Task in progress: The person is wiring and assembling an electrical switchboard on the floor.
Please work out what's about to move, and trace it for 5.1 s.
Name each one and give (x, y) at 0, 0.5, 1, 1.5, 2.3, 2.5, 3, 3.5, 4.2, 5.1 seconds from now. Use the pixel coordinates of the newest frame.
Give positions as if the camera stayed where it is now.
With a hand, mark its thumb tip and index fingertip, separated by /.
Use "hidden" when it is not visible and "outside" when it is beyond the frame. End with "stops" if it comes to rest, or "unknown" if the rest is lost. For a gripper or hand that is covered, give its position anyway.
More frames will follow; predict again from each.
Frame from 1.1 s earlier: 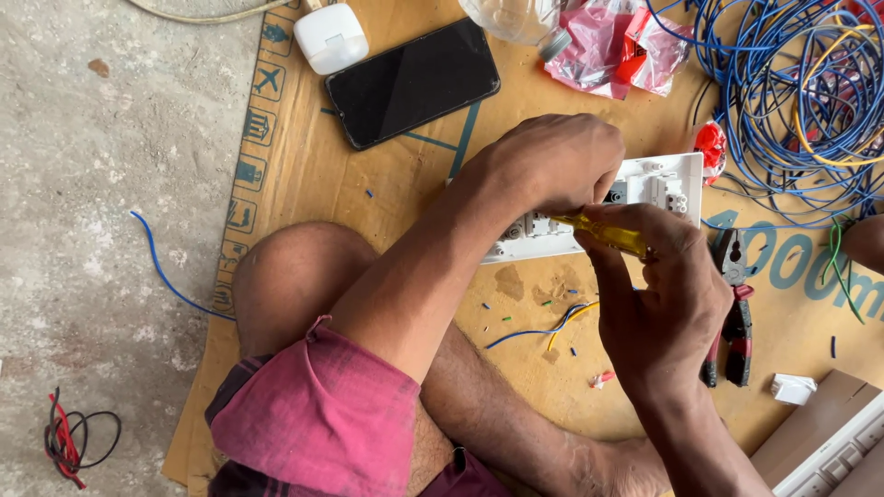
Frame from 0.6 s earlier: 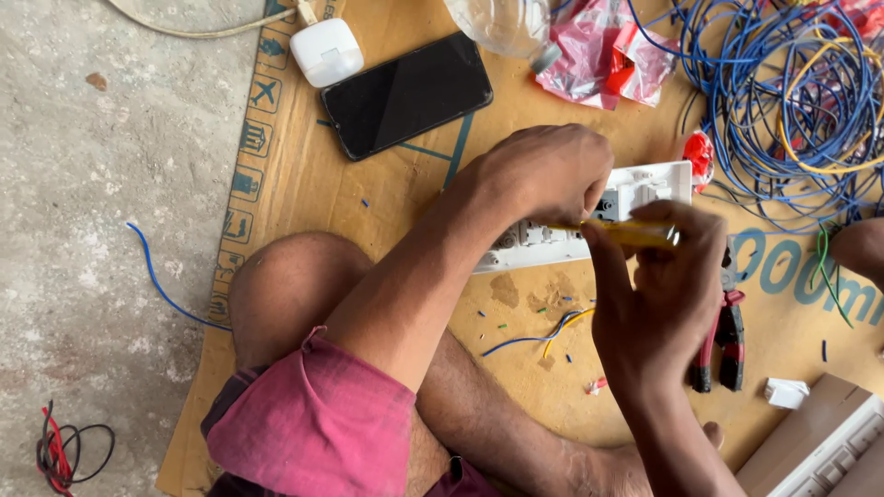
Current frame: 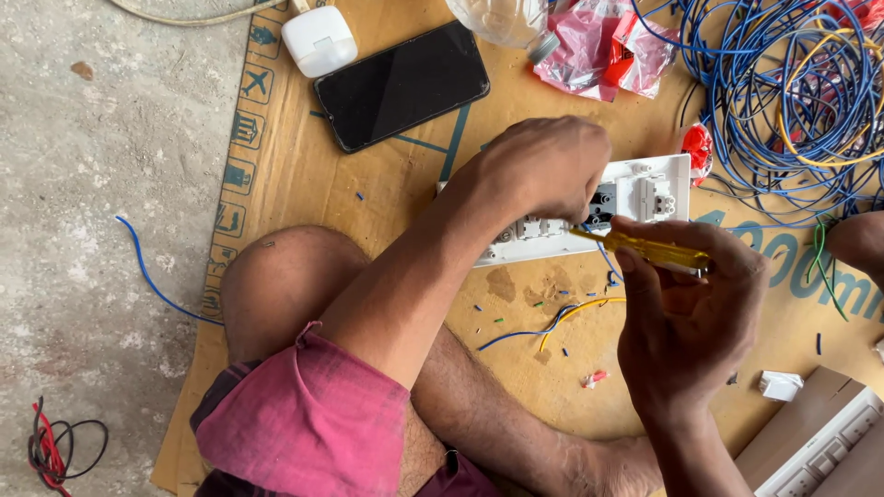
yellow tester screwdriver: (644, 248) (634, 250) (623, 241) (622, 234) (625, 241) (623, 240) (621, 248) (631, 243) (627, 242) (619, 244)
left hand: (561, 213)/(564, 208) (572, 217)/(563, 187) stops
right hand: (624, 254)/(685, 230) (616, 248)/(666, 236) (614, 243)/(647, 216) (610, 242)/(670, 176) (613, 248)/(677, 193) (604, 237)/(655, 192) (599, 250)/(642, 200) (599, 236)/(657, 193) (596, 240)/(655, 192) (598, 244)/(623, 217)

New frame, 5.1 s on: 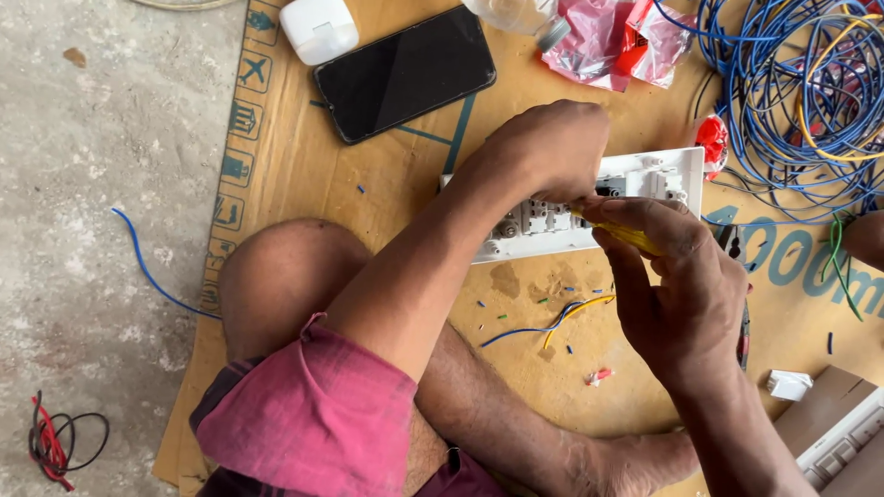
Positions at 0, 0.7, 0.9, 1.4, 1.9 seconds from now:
yellow tester screwdriver: (624, 233) (637, 213) (695, 234) (773, 301) outside
black smartphone: (405, 73) (405, 73) (405, 73) (433, 91) hidden
left hand: (582, 206)/(569, 173) (584, 201)/(569, 188) (526, 124)/(506, 101) (424, 126)/(405, 64) (781, 371)/outside
right hand: (602, 234)/(629, 206) (588, 210)/(655, 199) (646, 223)/(712, 214) (725, 294)/(788, 256) outside

